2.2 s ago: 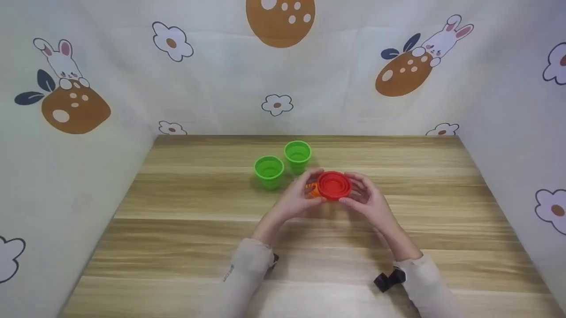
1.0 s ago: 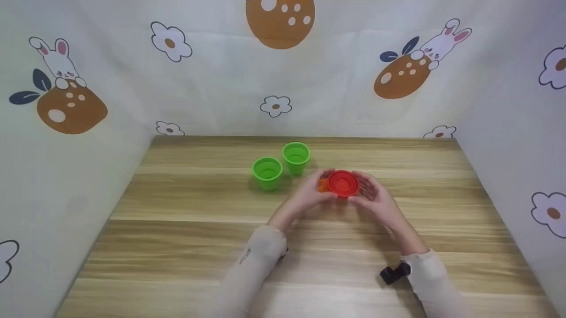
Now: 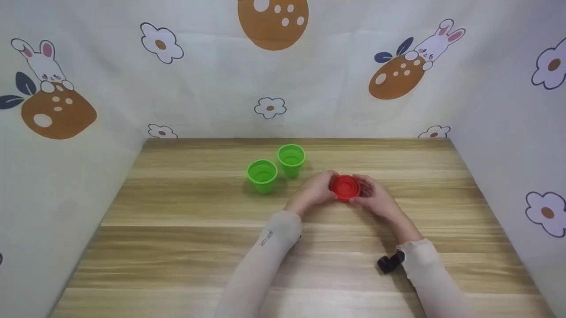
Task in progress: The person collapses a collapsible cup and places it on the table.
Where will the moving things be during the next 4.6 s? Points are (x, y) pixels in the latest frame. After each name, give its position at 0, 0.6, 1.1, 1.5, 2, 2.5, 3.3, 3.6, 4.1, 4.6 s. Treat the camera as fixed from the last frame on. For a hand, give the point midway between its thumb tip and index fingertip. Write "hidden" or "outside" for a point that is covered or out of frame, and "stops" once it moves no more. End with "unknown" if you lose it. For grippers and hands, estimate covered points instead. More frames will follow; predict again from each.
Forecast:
left hand: (334, 190) (333, 192) (333, 192) (333, 192) (334, 189) (331, 180) (327, 170) (322, 164) (308, 157) (292, 153)
right hand: (349, 191) (347, 192) (347, 192) (350, 192) (355, 187) (354, 182) (349, 176) (347, 173) (343, 170) (333, 171)

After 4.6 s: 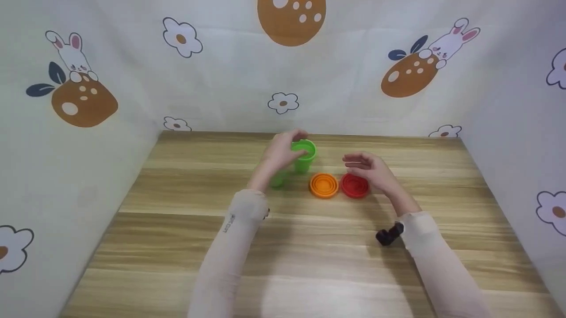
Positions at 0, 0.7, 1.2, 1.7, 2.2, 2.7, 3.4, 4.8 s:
green collapsible cup: (278, 180) (278, 180) (278, 180) (278, 180) (278, 180) (277, 167) (276, 169) (287, 174)
left hand: (304, 147) (284, 148) (274, 152) (269, 162) (268, 168) (267, 168) (263, 170) (272, 167)
right hand: (343, 166) (327, 170) (320, 174) (316, 177) (310, 180) (296, 180) (287, 178) (295, 173)

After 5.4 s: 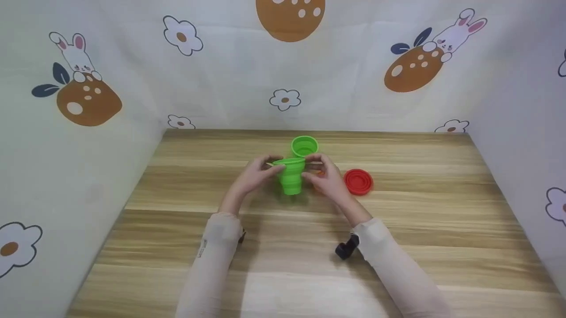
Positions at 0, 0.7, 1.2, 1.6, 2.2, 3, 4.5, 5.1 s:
green collapsible cup: (291, 175) (297, 179) (299, 182) (300, 183) (301, 184) (303, 183) (304, 178) (307, 179)
left hand: (280, 165) (285, 169) (290, 173) (293, 173) (294, 176) (294, 175) stops
right hand: (301, 169) (303, 170) (305, 173) (306, 174) (307, 175) (308, 174) (310, 177) (312, 177)

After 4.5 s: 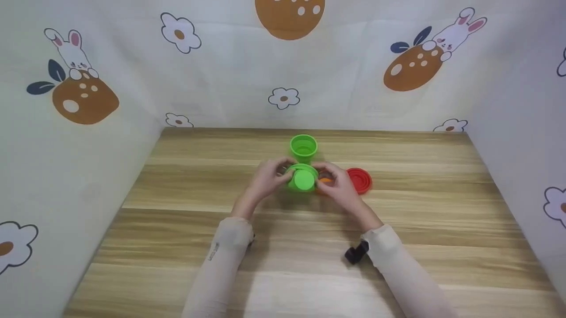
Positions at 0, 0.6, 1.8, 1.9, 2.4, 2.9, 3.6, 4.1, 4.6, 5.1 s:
green collapsible cup: (302, 178) (306, 178) (311, 177) (311, 177) (314, 174) (315, 170) (318, 174) (314, 173) (316, 171) (318, 177)
left hand: (293, 172) (296, 173) (298, 172) (299, 173) (301, 175) (303, 171) (306, 170) (302, 169) (301, 170) (309, 167)
right hand: (309, 177) (311, 176) (313, 176) (314, 176) (317, 173) stops

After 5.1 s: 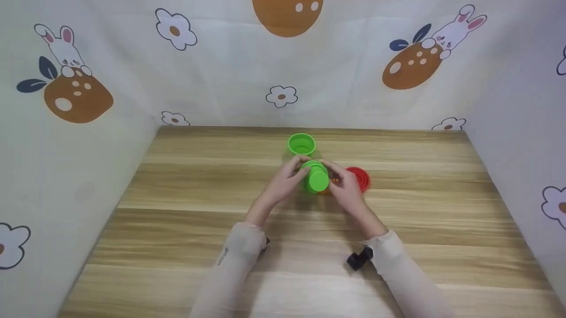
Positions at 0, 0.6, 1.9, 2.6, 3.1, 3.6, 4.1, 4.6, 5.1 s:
left hand: (307, 167) (300, 164) (301, 168) (301, 171) (303, 175) (302, 172) (301, 169) (310, 181) (302, 180)

